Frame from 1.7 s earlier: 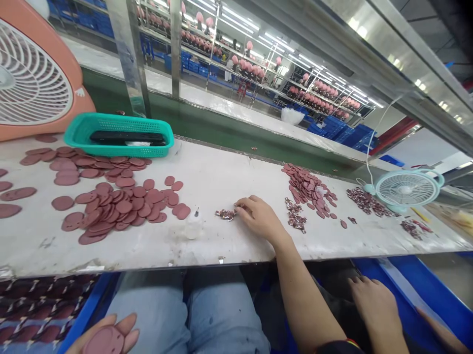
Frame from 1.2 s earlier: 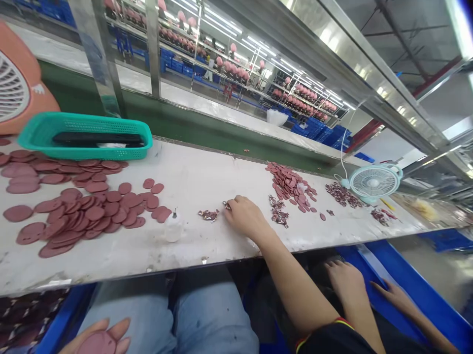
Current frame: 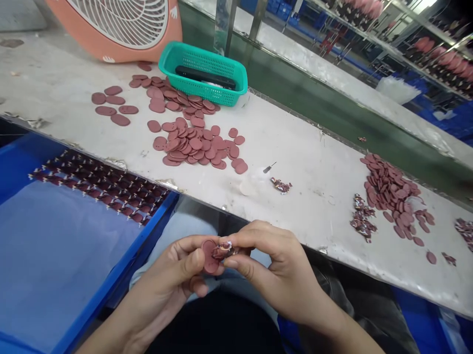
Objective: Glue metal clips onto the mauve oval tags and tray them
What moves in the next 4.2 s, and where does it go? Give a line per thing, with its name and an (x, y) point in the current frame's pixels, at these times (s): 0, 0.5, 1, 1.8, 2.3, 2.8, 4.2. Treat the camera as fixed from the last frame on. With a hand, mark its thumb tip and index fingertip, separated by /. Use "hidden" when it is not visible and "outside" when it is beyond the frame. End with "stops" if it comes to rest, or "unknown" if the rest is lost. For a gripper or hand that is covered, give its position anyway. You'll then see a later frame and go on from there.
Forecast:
mauve oval tag: (210, 257) (208, 261) (206, 261) (207, 277) (205, 272) (201, 273) (197, 232)
metal clip with mauve strap: (224, 250) (220, 260) (216, 265) (220, 304) (215, 291) (208, 276) (199, 246)
left hand: (212, 247)/(219, 248) (210, 255)/(217, 247) (208, 254)/(216, 250) (213, 281)/(219, 269) (210, 270)/(214, 265) (197, 271)/(210, 259) (177, 241)/(191, 232)
right hand: (223, 260)/(219, 248) (223, 269)/(211, 262) (221, 271)/(205, 270) (230, 290)/(215, 286) (225, 284)/(210, 278) (215, 304)/(213, 247) (209, 251)/(198, 240)

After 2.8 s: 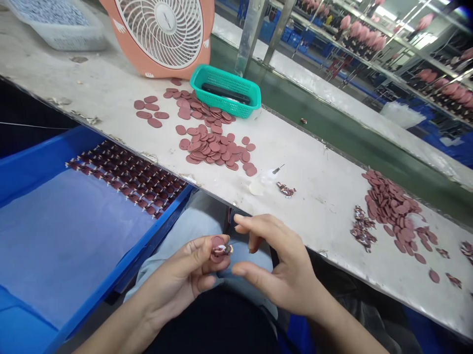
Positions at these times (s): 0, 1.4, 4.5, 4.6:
mauve oval tag: (217, 248) (220, 219) hidden hidden
metal clip with mauve strap: (224, 250) (222, 229) hidden hidden
metal clip with mauve strap: (304, 121) (304, 121) (282, 114) (285, 135)
left hand: (217, 241)/(223, 240) (202, 218)/(208, 217) (181, 160)/(182, 149) (194, 156)/(195, 145)
right hand: (231, 268)/(233, 222) (227, 229)/(220, 217) (276, 118)/(278, 115) (282, 134)/(283, 132)

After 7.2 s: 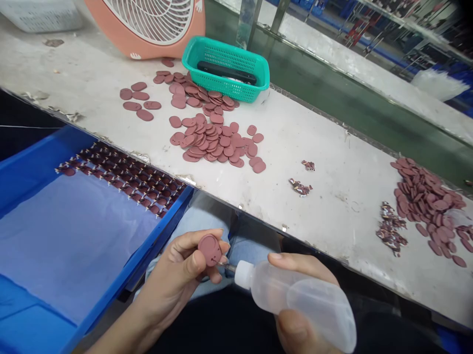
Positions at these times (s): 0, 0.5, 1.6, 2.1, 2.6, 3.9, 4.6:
translucent glue bottle: (297, 300) (299, 298) (294, 284) (273, 180) (268, 186) stops
mauve oval tag: (209, 250) (206, 250) (207, 251) (199, 244) (192, 238) (221, 273) (223, 278)
metal clip with mauve strap: (308, 165) (308, 165) (308, 165) (308, 165) (310, 163) (234, 271) (231, 286)
right hand: (285, 315)/(274, 259) (293, 319)/(277, 256) (283, 301)/(274, 251) (258, 191)/(262, 169) (310, 157)/(311, 158) (231, 288)/(230, 277) (235, 299)/(230, 293)

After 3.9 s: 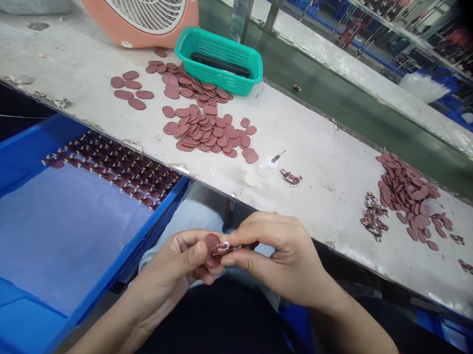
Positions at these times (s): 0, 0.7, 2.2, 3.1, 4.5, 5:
mauve oval tag: (212, 250) (213, 252) (206, 252) (192, 242) (118, 186) (51, 171)
metal clip with mauve strap: (224, 248) (222, 261) (219, 260) (203, 247) (105, 192) (35, 171)
left hand: (209, 240)/(214, 259) (214, 247)/(224, 257) (213, 244)/(223, 259) (205, 242)/(205, 246) (103, 186)/(112, 193) (56, 168)/(48, 167)
right hand: (220, 260)/(220, 250) (224, 269)/(220, 263) (217, 266)/(213, 263) (205, 255)/(196, 246) (163, 237)/(153, 236) unknown

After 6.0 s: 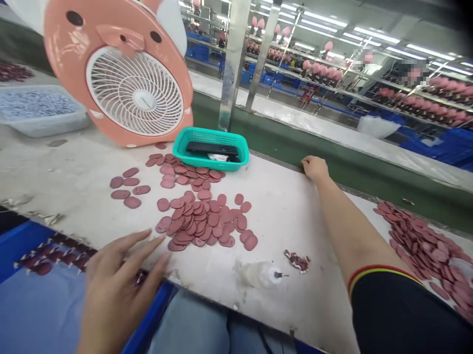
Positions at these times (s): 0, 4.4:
translucent glue bottle: (262, 274) outside
metal clip with mauve strap: (303, 163) (302, 222)
left hand: (165, 248)/(165, 232) outside

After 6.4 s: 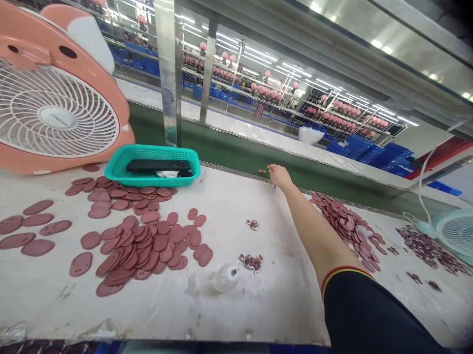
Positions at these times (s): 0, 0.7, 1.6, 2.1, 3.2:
metal clip with mauve strap: (263, 171) (265, 281) hidden hidden hidden
right hand: (262, 168)/(265, 166) (263, 280)/(262, 271) unknown

